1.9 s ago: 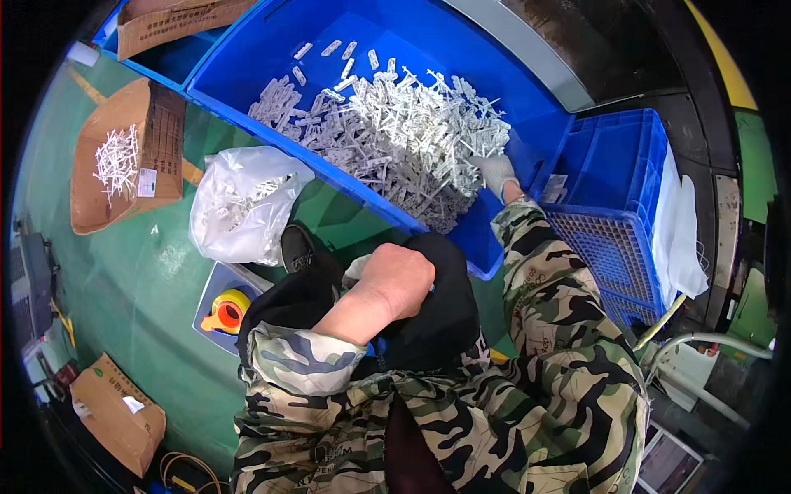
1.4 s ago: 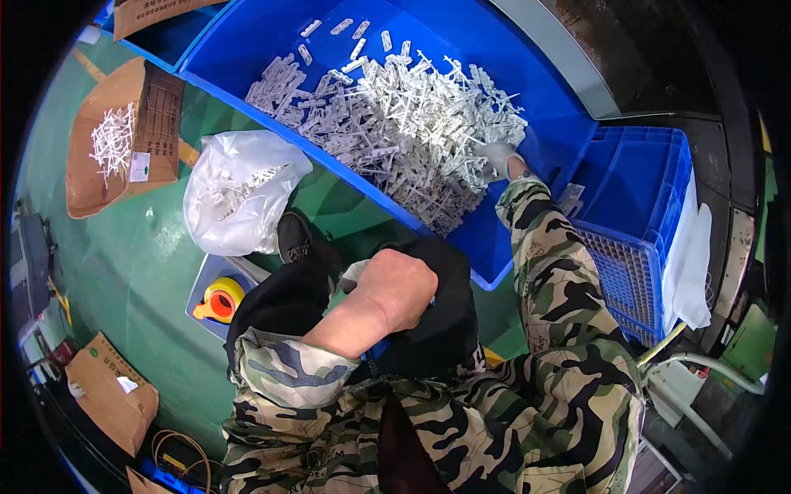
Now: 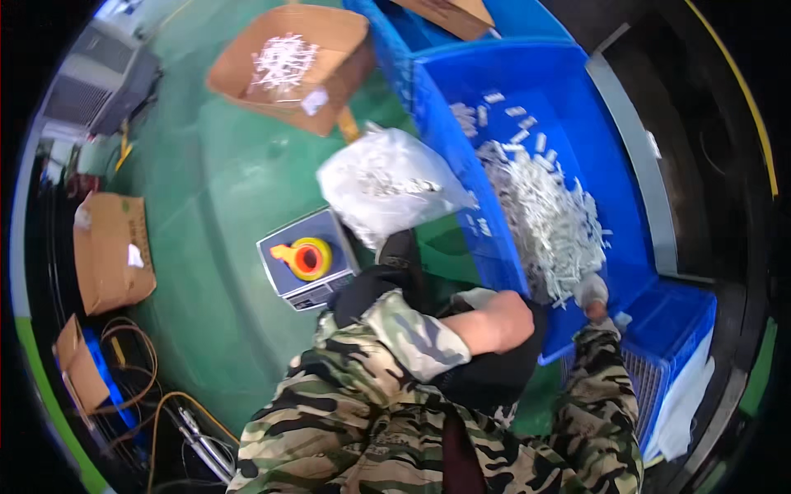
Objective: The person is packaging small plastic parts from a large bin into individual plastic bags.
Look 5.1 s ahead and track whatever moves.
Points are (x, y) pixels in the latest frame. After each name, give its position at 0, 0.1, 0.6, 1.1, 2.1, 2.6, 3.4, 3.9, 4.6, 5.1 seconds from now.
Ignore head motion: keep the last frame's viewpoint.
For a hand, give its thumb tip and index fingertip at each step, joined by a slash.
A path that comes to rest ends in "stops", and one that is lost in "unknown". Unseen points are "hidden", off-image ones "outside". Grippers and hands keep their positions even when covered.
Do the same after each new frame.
bunch of white plastic sprues: (576, 284) (567, 241) (248, 52) hidden hidden hidden hidden hidden hidden hidden
bunch of white plastic sprues: hidden hidden hidden hidden (523, 249) (548, 248) (540, 249) (525, 261) (555, 288) (423, 62)
left hand: (500, 339)/(504, 333) (497, 340)/(502, 333) (494, 332)/(497, 328) (488, 336)/(489, 332) (489, 339)/(487, 335) (493, 337)/(491, 332) (492, 335)/(490, 331) (491, 338)/(490, 334) (492, 338)/(494, 332) (500, 336)/(502, 331)
right hand: (574, 282)/(585, 279) (573, 254)/(581, 248) (404, 31)/(417, 28) (571, 266)/(564, 270) (537, 253)/(540, 249) (558, 247)/(557, 251) (551, 247)/(547, 253) (533, 274)/(532, 260) (559, 287)/(565, 291) (462, 77)/(478, 55)

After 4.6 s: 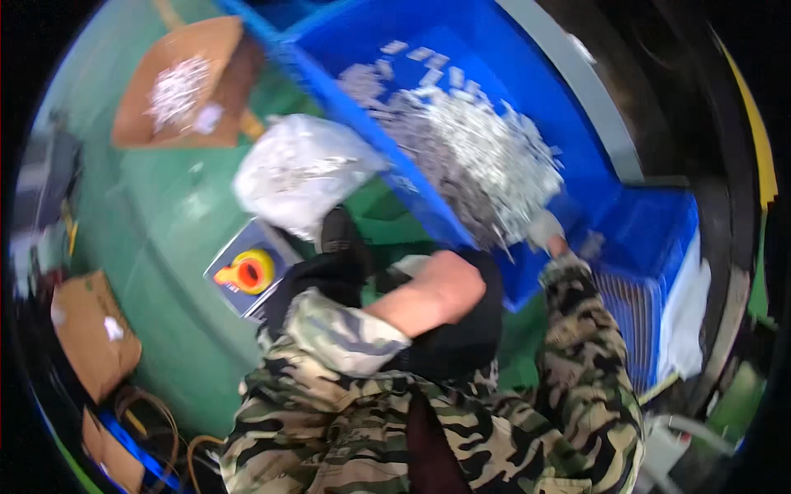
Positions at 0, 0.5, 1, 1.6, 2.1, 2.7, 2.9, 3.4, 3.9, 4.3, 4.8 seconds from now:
bunch of white plastic sprues: (519, 228) (282, 42) hidden hidden hidden hidden hidden hidden hidden hidden hidden
bunch of white plastic sprues: hidden hidden hidden hidden (500, 208) (526, 201) (460, 203) (458, 217) (465, 196) (513, 218) (138, 42)
left hand: (450, 304)/(451, 296) (460, 299)/(462, 292) (473, 296)/(470, 295) (448, 309)/(448, 305) (451, 307)/(451, 303) (443, 304)/(445, 301) (428, 303)/(429, 302) (441, 302)/(442, 301) (438, 301)/(441, 298) (458, 298)/(455, 299) (460, 295)/(458, 293)
right hand: (523, 226)/(531, 229) (319, 41)/(343, 11) (460, 138)/(468, 132) (515, 200)/(515, 190) (503, 212)/(507, 212) (525, 199)/(527, 206) (469, 210)/(469, 214) (453, 220)/(463, 217) (476, 207)/(474, 211) (517, 206)/(520, 205) (293, 55)/(307, 44)

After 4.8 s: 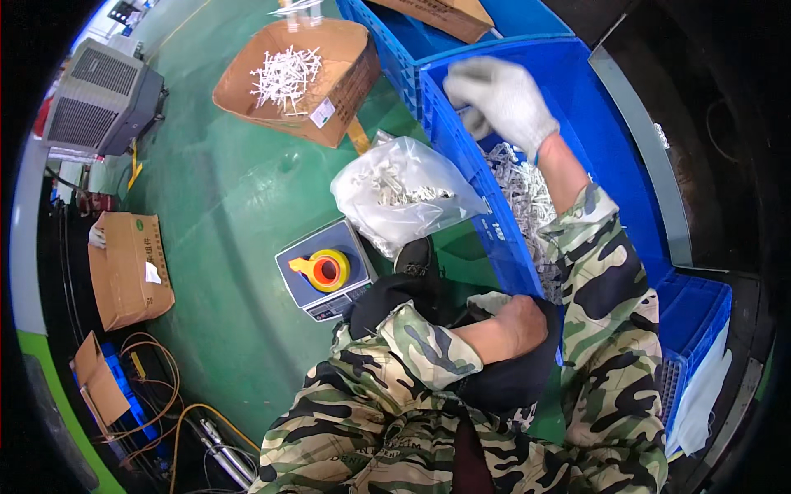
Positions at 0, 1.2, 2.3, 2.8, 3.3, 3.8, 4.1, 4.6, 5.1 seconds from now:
bunch of white plastic sprues: hidden (563, 232) (592, 240) (575, 208) (274, 58) hidden hidden hidden hidden
bunch of white plastic sprues: hidden hidden hidden hidden hidden hidden (557, 211) (561, 232) (581, 291)
left hand: (524, 336)/(522, 334) (523, 343)/(518, 344) (524, 341)/(518, 343) (525, 341)/(521, 340) (524, 334)/(521, 333) (524, 347)/(517, 349) (514, 345)/(506, 346) (516, 342)/(511, 343) (512, 343)/(512, 341)
right hand: (452, 85)/(455, 76) (556, 237)/(555, 230) (575, 229)/(575, 223) (579, 203)/(575, 202) (421, 46)/(434, 41) (587, 236)/(589, 236) (558, 210)/(568, 205) (565, 228)/(573, 234) (582, 281)/(583, 283)

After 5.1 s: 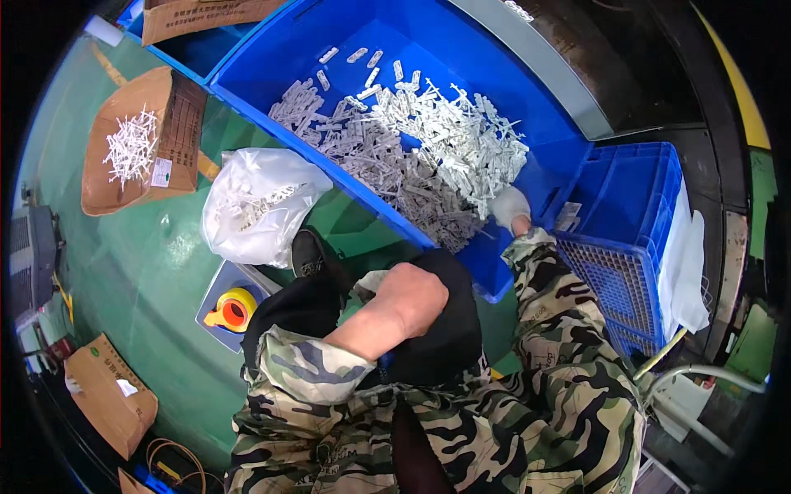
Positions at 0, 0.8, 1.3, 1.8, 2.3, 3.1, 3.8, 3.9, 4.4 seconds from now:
bunch of white plastic sprues: (487, 210) (117, 106) hidden hidden hidden hidden hidden hidden hidden
bunch of white plastic sprues: hidden hidden hidden (412, 164) (390, 168) (390, 163) (381, 173) (374, 165) (464, 189)
left hand: (410, 315)/(411, 312) (424, 297)/(421, 296) (413, 313)/(409, 316) (415, 315)/(409, 320) (407, 317)/(402, 321) (417, 315)/(410, 320) (413, 314)/(408, 318) (409, 315)/(405, 319) (405, 313)/(405, 315)
right hand: (483, 199)/(485, 201) (150, 79)/(178, 50) (390, 155)/(400, 152) (399, 174)/(402, 169) (409, 173)/(404, 163) (394, 158)/(398, 158) (392, 174)/(392, 170) (389, 175)/(386, 169) (448, 193)/(448, 187)

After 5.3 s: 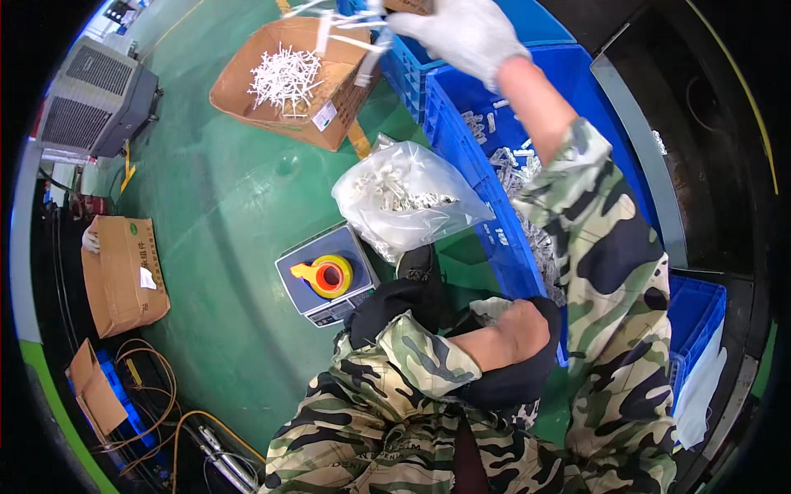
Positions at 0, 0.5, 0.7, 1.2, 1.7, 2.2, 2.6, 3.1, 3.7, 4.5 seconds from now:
bunch of white plastic sprues: hidden hidden hidden (520, 190) (587, 265) (505, 4) hidden hidden hidden hidden
small blue and white tool: hidden hidden hidden hidden (541, 366) (547, 291) (546, 238) (545, 240) (543, 238) (559, 239)
left hand: (530, 340)/(522, 338) (518, 350)/(512, 352) (520, 350)/(508, 352) (524, 348)/(513, 350) (527, 366)/(526, 353) (548, 298)/(557, 276) (547, 238)/(541, 231) (546, 237)/(540, 234) (544, 240)/(540, 233) (555, 237)/(548, 232)
right hand: (400, 19)/(410, 3) (547, 191)/(550, 188) (539, 205)/(550, 196) (526, 203)/(528, 202) (586, 263)/(586, 270) (528, 119)/(526, 106) (602, 235)/(608, 235) (609, 232)/(608, 228) (597, 248)/(600, 251) (590, 249)/(597, 248)

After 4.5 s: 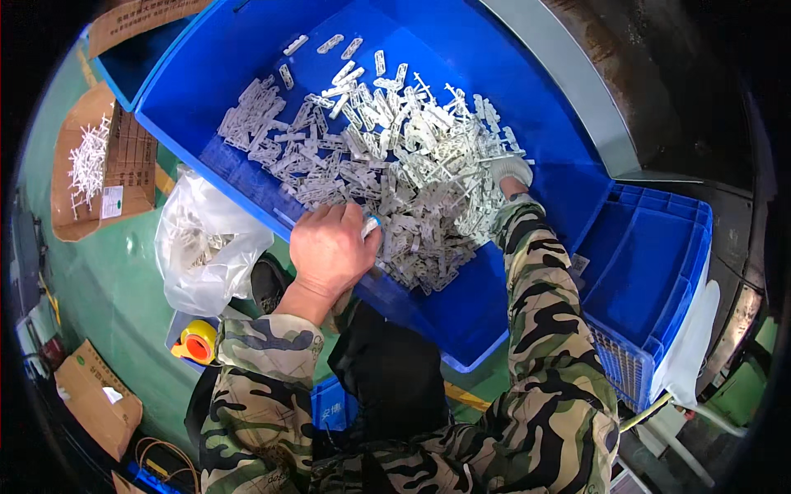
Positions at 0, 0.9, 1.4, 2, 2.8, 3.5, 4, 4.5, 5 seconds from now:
bunch of white plastic sprues: (492, 163) (478, 213) (216, 76) hidden hidden hidden hidden hidden hidden
bunch of white plastic sprues: hidden hidden hidden hidden (459, 176) (434, 171) (452, 85) (437, 102) (460, 132)
small blue and white tool: (371, 226) hidden hidden hidden (351, 224) (360, 234) (344, 244) (358, 241) (358, 235)
left hand: (364, 225)/(346, 226) (367, 230)/(348, 224) (369, 229)/(351, 219) (364, 234)/(345, 230) (356, 229)/(337, 223) (368, 231)/(350, 228) (359, 246)/(345, 237) (354, 249)/(339, 244) (360, 239)/(341, 234)
right hand: (477, 168)/(488, 162) (469, 205)/(473, 206) (247, 86)/(264, 65) (397, 138)/(399, 136) (454, 176)/(461, 189) (429, 180)/(444, 180) (462, 97)/(465, 102) (427, 113)/(437, 109) (454, 150)/(454, 147)

